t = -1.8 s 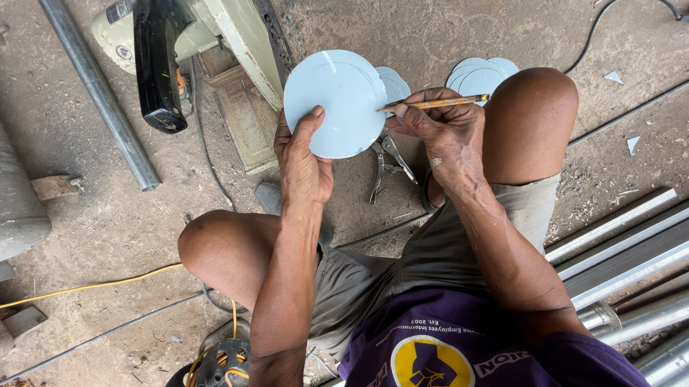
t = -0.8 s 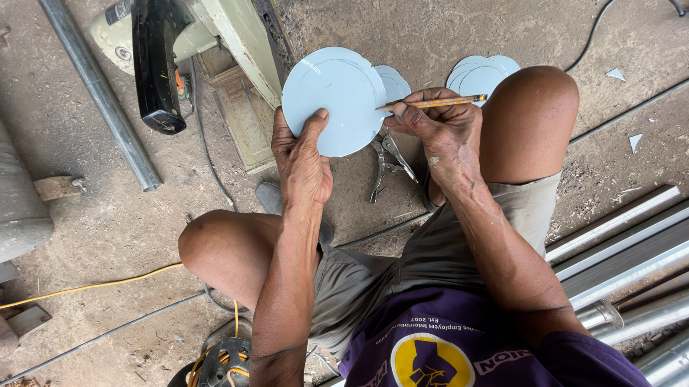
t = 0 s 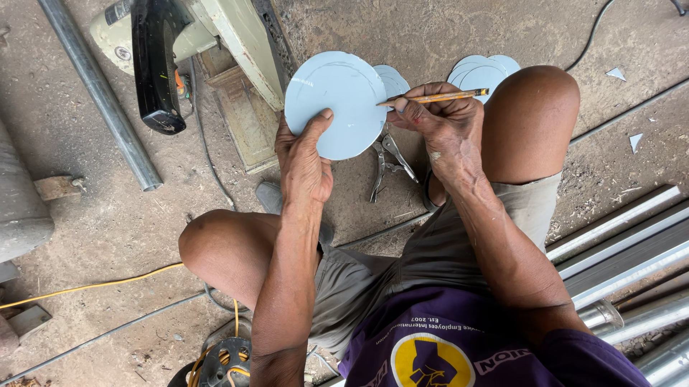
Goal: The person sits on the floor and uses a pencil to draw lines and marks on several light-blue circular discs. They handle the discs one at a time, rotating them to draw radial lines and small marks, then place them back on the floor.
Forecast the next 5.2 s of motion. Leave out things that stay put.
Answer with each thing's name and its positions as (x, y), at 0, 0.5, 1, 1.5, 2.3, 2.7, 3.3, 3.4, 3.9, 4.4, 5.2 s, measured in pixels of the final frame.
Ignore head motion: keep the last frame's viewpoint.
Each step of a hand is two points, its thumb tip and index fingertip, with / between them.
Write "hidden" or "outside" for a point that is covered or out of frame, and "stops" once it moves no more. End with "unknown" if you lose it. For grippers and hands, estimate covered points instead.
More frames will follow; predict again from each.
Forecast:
yellow pencil: (433, 98) (425, 108) (422, 109) (439, 88) (432, 90) (430, 102) (429, 104) (430, 103) (429, 106) (434, 98) (426, 108)
left hand: (328, 117)/(312, 99) (327, 119)/(305, 97) (327, 117)/(302, 96) (335, 122)/(323, 107) (331, 120)/(314, 100) (328, 120)/(312, 100) (328, 116)/(310, 98) (329, 117)/(309, 98) (329, 118)/(307, 97) (333, 120)/(316, 102) (328, 118)/(308, 99)
right hand: (402, 102)/(403, 101) (395, 111)/(396, 107) (393, 111)/(393, 109) (410, 93)/(411, 90) (401, 95)/(403, 95) (400, 107)/(402, 105) (402, 107)/(402, 103) (402, 105)/(402, 103) (399, 109)/(400, 107) (405, 103)/(406, 100) (397, 111)/(396, 110)

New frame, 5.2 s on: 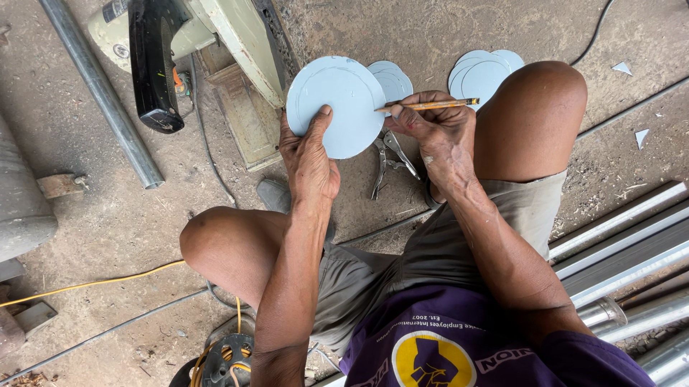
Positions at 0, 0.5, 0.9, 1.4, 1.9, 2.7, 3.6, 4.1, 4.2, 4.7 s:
yellow pencil: (427, 105) (438, 91) (435, 100) (432, 104) (440, 93) (433, 103) (432, 109) (428, 108) (430, 101) (426, 111)
left hand: (328, 115)/(308, 96) (332, 116)/(321, 100) (330, 113)/(317, 98) (327, 112)/(312, 97) (334, 116)/(324, 106) (329, 111)/(318, 102) (329, 114)/(315, 100) (325, 113)/(311, 99) stops
right hand: (398, 108)/(397, 107) (409, 97)/(410, 94) (404, 104)/(406, 101) (402, 106)/(403, 104) (411, 99)/(412, 97) (405, 106)/(406, 103) (403, 111)/(405, 107) (399, 112)/(400, 109) (401, 108)/(402, 105) (398, 114)/(399, 111)

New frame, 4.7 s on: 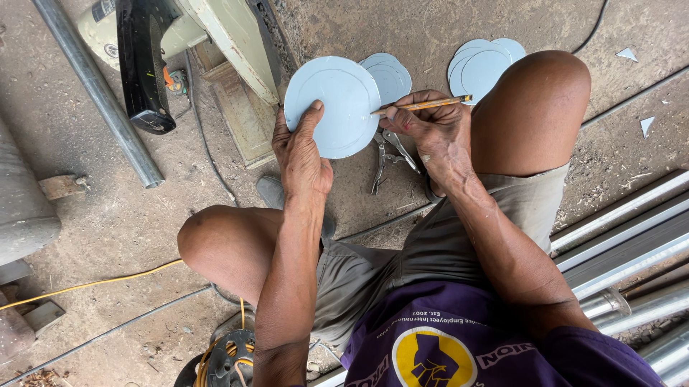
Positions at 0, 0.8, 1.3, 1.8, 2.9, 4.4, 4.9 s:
yellow pencil: (422, 105) (415, 98) (490, 47) hidden hidden (439, 52) (444, 52)
light-blue disc: (332, 108) (326, 102) (328, 109) (363, 106) (391, 71) stops
light-blue disc with scratches: (486, 74) (486, 74) (486, 74) (486, 74) (478, 51) (350, 107) (357, 102)
left hand: (318, 108)/(304, 93) (310, 106)/(292, 94) (317, 107)/(299, 102) (362, 89)/(346, 88) (488, 55)/(509, 26) (312, 71)/(329, 84) (320, 67)/(337, 82)
right hand: (394, 108)/(395, 105) (388, 105)/(389, 103) (439, 55)/(451, 53) outside outside (404, 67)/(407, 56) (410, 68)/(413, 59)

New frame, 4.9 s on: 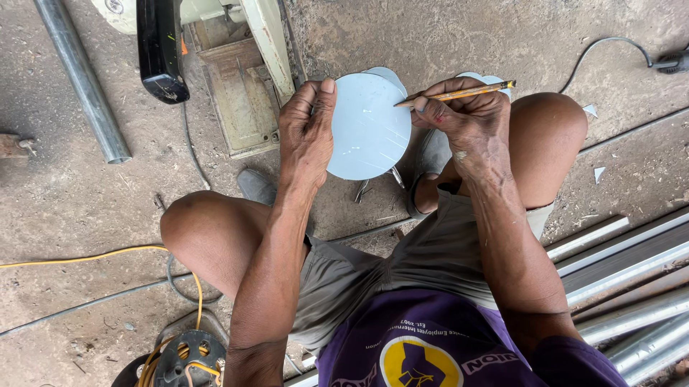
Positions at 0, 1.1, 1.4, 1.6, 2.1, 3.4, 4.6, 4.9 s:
yellow pencil: (455, 95) (446, 103) (442, 105) (440, 114) (434, 119) (435, 111) (435, 115) (432, 119)
light-blue disc with scratches: (361, 127) (365, 116) (389, 119) (401, 108) (404, 105) (419, 103) (428, 103) (432, 97)
left hand: (328, 84)/(342, 102) (316, 83)/(329, 109) (311, 90)/(324, 114) (306, 87)/(321, 110) (298, 92)/(317, 106) (320, 95)/(322, 96) (325, 106)/(319, 102) (322, 103)/(316, 98)
right hand: (420, 103)/(424, 95) (414, 107)/(417, 102) (412, 107)/(413, 102) (409, 116)/(410, 111) (406, 121)/(406, 117) (406, 112)/(406, 109) (407, 116)/(407, 113) (404, 121)/(405, 117)

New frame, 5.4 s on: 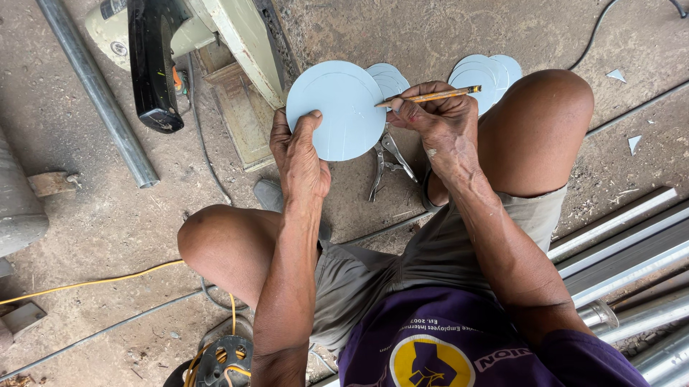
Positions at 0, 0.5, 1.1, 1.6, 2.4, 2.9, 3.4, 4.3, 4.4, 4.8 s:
yellow pencil: (428, 97) (427, 106) (421, 112) (442, 95) (441, 90) (439, 104) (434, 108) stops
light-blue disc with scratches: (336, 111) (333, 107) (331, 107) (350, 117) (350, 117) (347, 113) (344, 113) stops
left hand: (316, 116)/(307, 114) (314, 115)/(305, 116) (313, 117)/(303, 113) (336, 124)/(325, 110) (337, 124)/(327, 115) (335, 122)/(323, 113) stops
right hand: (399, 102)/(400, 99) (398, 112)/(398, 109) (392, 115)/(391, 113) (410, 99)/(412, 98) (412, 96)/(413, 92) (408, 106)/(409, 103) (406, 111)/(407, 109) stops

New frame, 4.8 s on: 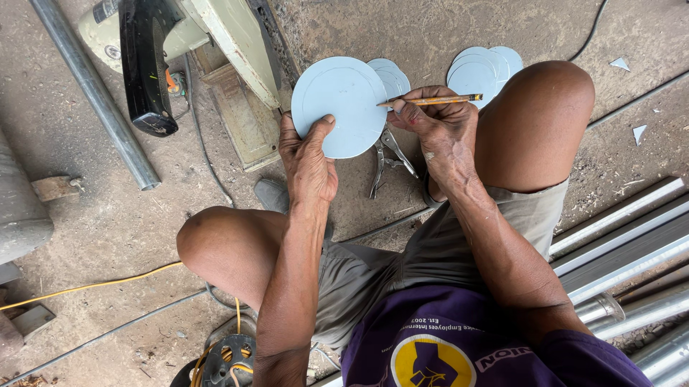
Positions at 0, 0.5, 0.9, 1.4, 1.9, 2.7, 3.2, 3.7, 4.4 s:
yellow pencil: (430, 101) (425, 101) (428, 103) (432, 101) (429, 106) (424, 114) (432, 104) stops
right hand: (400, 105)/(402, 102) (396, 104)/(396, 103) (399, 108)/(398, 106) (403, 104)/(405, 101) (400, 110)/(402, 108) (395, 117)/(396, 115) (405, 108)/(406, 105) stops

